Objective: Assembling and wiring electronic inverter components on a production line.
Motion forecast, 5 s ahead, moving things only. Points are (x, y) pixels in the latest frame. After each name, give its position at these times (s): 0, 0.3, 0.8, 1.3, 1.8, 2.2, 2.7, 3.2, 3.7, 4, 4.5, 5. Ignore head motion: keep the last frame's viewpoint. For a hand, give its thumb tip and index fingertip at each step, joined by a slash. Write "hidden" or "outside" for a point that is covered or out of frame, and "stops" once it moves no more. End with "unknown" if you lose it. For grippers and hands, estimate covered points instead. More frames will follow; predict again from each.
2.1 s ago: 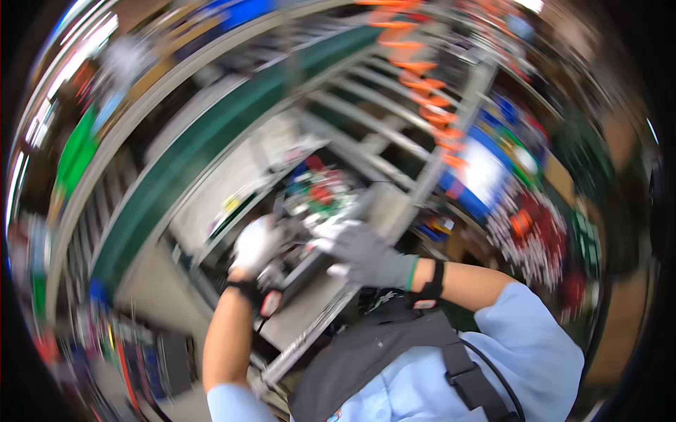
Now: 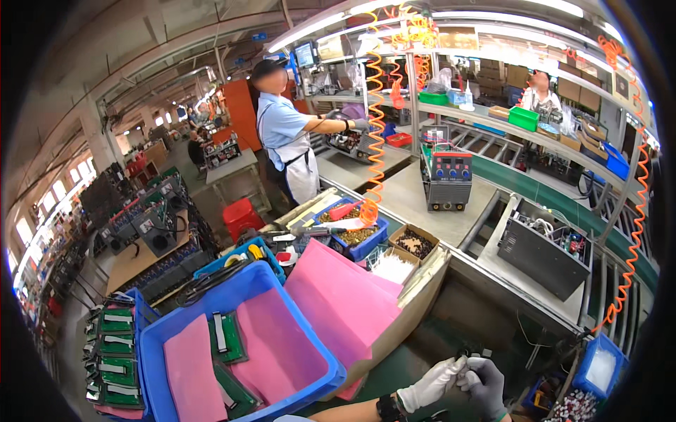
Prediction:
black ring sensor with red twisted lead: (465, 357) (480, 299) (499, 229) (566, 229) (541, 238) (549, 238) (539, 242) (535, 239) (531, 237) (531, 237) (528, 236) (532, 231)
left hand: (461, 354)/(478, 359) (482, 301)/(487, 307) (494, 234)/(498, 230) (560, 226)/(564, 226) (533, 231)/(535, 232) (549, 241)/(549, 240) (540, 234)/(544, 233) (532, 232)/(530, 233) (532, 243)/(534, 244) (532, 240)/(533, 242) (525, 242)/(523, 244) (530, 242)/(531, 242)
right hand: (471, 371)/(469, 362) (546, 320)/(542, 318) (572, 282)/(571, 280) (582, 267)/(582, 264) (570, 235)/(570, 233) (558, 239)/(559, 242) (572, 233)/(576, 232) (563, 245)/(568, 238) (540, 248)/(546, 248) (539, 238)/(538, 250) (553, 254)/(556, 257) (553, 254)/(555, 256)

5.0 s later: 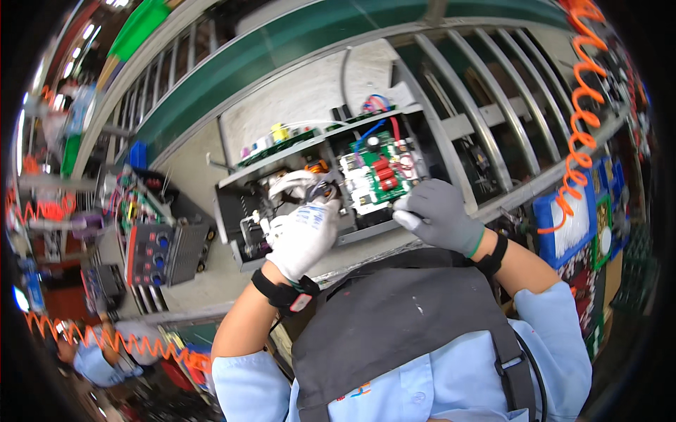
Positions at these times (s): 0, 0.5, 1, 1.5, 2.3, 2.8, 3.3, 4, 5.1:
pneumatic screwdriver with orange coiled hose: (509, 225) (509, 225) (509, 225) (509, 225) (509, 225) (509, 225) (509, 225) (562, 267) (507, 107)
left hand: (338, 219)/(338, 208) (259, 339)/(250, 335) (253, 326)/(252, 321) (244, 336)/(239, 332) (282, 315)/(269, 305) (461, 263)/(452, 255) (447, 272)/(450, 264) (366, 267)/(380, 258) (340, 193)/(335, 180)
right hand: (399, 216)/(406, 212) (428, 184)/(432, 182) (408, 192)/(416, 189) (541, 219)/(544, 210) (593, 219)/(592, 218) (610, 214)/(611, 208) (490, 255)/(486, 244) (550, 281)/(557, 235) (460, 118)/(465, 59)

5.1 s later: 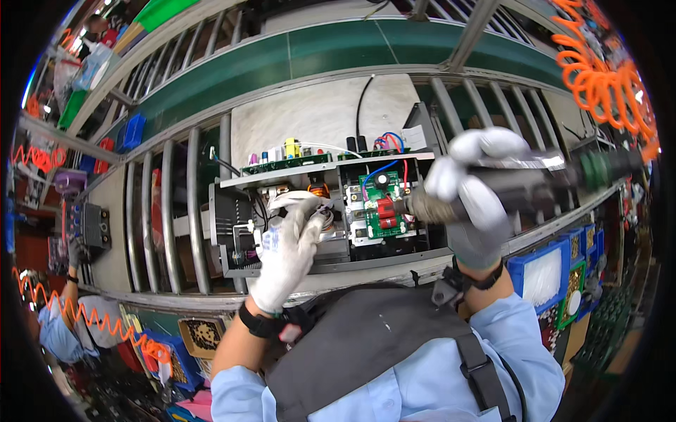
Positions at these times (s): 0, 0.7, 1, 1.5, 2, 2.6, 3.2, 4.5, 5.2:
pneumatic screwdriver with orange coiled hose: (507, 190) (378, 141) (334, 135) (323, 145) (514, 191) (549, 267) (533, 246) (378, 192) (339, 201)
left hand: (330, 223)/(327, 209) (312, 207)/(320, 199) (316, 207)/(319, 196) (269, 240)/(277, 233) (306, 244)/(320, 234) (335, 247)/(346, 258) (328, 239)/(348, 246) (350, 268)/(338, 233) (352, 268)/(338, 244)
right hand: (463, 189)/(482, 136) (337, 171)/(337, 131) (308, 173)/(303, 137) (302, 181)/(299, 157) (460, 216)/(480, 120) (489, 297)/(533, 230) (488, 259)/(515, 191) (333, 219)/(332, 186) (309, 234)/(306, 207)

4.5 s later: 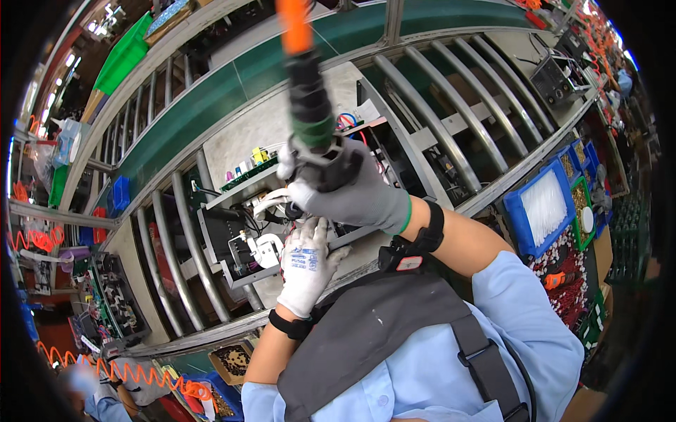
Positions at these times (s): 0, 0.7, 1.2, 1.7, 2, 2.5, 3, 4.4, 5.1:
black ring sensor with red twisted lead: (294, 210) (294, 210) (294, 210) (317, 216) (327, 209) (299, 208) (299, 209) hidden (288, 211)
pneumatic screwdriver with orange coiled hose: (319, 156) (292, 178) (516, 175) (470, 220) (483, 228) hidden hidden hidden hidden
left hand: (344, 251)/(321, 221) (345, 250)/(324, 231) (273, 260)/(291, 241) (186, 175)/(204, 171) (148, 165)/(171, 147) (275, 181)/(271, 187) (279, 177)/(274, 188) (283, 176)/(278, 183) (283, 186)/(276, 187)
right hand: (292, 196)/(281, 166) (280, 218)/(269, 195) (473, 204)/(465, 131) (467, 217)/(467, 211) (465, 242)/(457, 248) (292, 171)/(286, 161) (289, 172)/(284, 161) (272, 167)/(283, 161) (268, 156)/(278, 158)

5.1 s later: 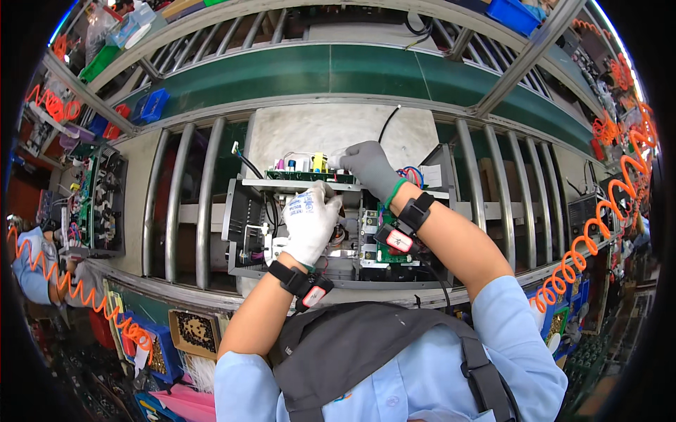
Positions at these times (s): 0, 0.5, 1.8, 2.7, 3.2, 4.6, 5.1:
thin red lead on green circuit board: hidden (424, 240) (409, 231) (383, 254) (386, 192) (399, 189) (390, 195)
left hand: (338, 202)/(330, 197) (340, 245)/(327, 220) (401, 238)/(405, 224) (368, 244)/(359, 241) (375, 198)/(385, 181) (387, 190)/(391, 185) (381, 191)/(385, 181)
right hand: (336, 163)/(343, 170) (379, 78)/(380, 88) (415, 236)/(421, 234) (392, 268)/(385, 242) (396, 206)/(399, 206) (399, 210)/(399, 202) (391, 210)/(392, 200)

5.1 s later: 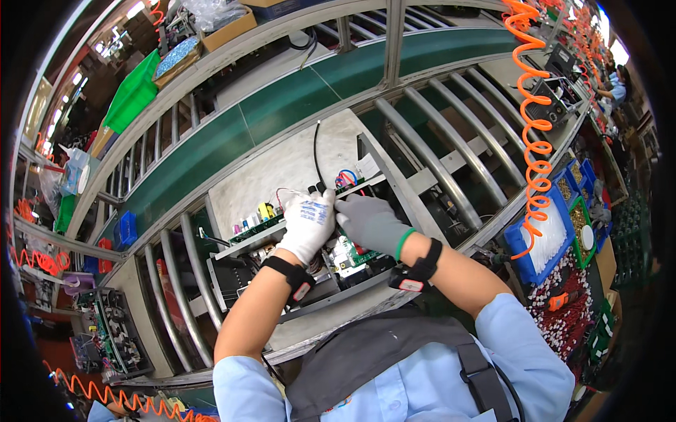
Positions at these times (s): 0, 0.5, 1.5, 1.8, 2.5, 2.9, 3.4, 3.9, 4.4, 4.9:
thin red lead on green circuit board: (335, 206) (327, 195) (270, 198) stops
red jumper wire with white connectors: hidden hidden hidden hidden hidden hidden (579, 314) (591, 275) (330, 293) (317, 305)
left hand: (328, 207)/(327, 196) (313, 182)/(313, 184) (245, 288)/(237, 269) (305, 320)/(296, 309) (332, 300)/(324, 290) (425, 280)/(422, 270) (452, 284)/(447, 275) (418, 298)/(416, 284) (296, 281)/(311, 264) (262, 308)/(278, 314)
right hand: (343, 217)/(341, 209) (354, 227)/(345, 207) (365, 285)/(347, 249) (373, 288)/(374, 275) (571, 280)/(569, 280) (576, 300)/(575, 307) (586, 306)/(583, 308) (596, 270)/(592, 270) (358, 312)/(353, 303) (361, 255)/(351, 251)

